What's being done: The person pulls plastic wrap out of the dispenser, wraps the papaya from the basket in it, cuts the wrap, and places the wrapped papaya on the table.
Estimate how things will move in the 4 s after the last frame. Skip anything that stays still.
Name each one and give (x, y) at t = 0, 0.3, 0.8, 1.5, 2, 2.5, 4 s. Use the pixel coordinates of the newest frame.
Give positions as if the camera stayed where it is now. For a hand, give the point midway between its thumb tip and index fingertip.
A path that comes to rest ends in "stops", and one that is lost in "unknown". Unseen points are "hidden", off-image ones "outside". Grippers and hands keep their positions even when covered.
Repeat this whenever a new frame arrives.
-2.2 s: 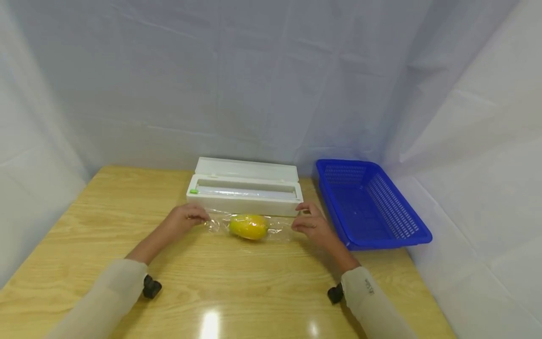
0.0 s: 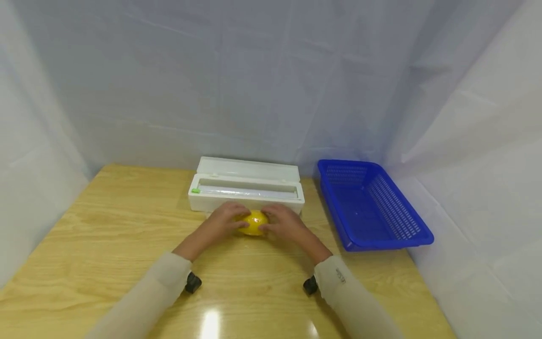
yellow papaya: (253, 223) (256, 235) (258, 246) stops
clear plastic wrap sheet: (253, 223) (257, 236) (261, 253) (259, 256) (259, 252) (258, 244) (261, 243)
left hand: (243, 218) (247, 227) (254, 236) stops
right hand: (254, 218) (256, 229) (257, 244) (259, 268) (253, 271) (256, 243) (260, 232)

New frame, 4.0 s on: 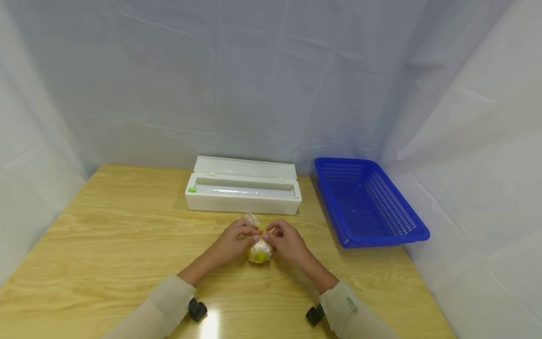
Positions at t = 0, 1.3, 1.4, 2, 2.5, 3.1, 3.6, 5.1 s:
yellow papaya: (260, 245) (260, 243) (259, 243) (262, 245) (261, 240) stops
clear plastic wrap sheet: (258, 241) (262, 240) (261, 241) (264, 253) (261, 252) (258, 244) (259, 234) (260, 237)
left hand: (255, 235) (256, 238) (254, 236) (254, 226) (256, 224) (253, 218) (255, 220) (255, 224)
right hand: (258, 231) (264, 234) (266, 236) (262, 250) (263, 261) (254, 260) (250, 234) (258, 234)

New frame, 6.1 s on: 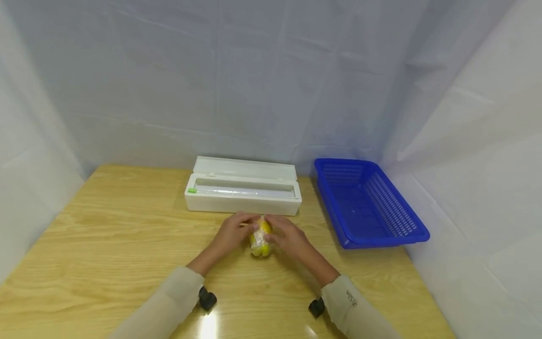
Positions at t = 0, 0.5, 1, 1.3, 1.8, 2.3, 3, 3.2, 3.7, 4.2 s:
yellow papaya: (261, 238) (261, 239) (261, 239) (262, 239) (261, 239) (261, 238) (260, 239) (260, 239) (252, 237) (248, 235)
clear plastic wrap sheet: (261, 238) (261, 239) (261, 239) (262, 239) (261, 239) (261, 238) (260, 238) (260, 238) (251, 238) (248, 236)
left hand: (253, 219) (254, 219) (254, 223) (254, 224) (256, 224) (256, 227) (256, 226) (256, 224) (241, 226) (240, 222)

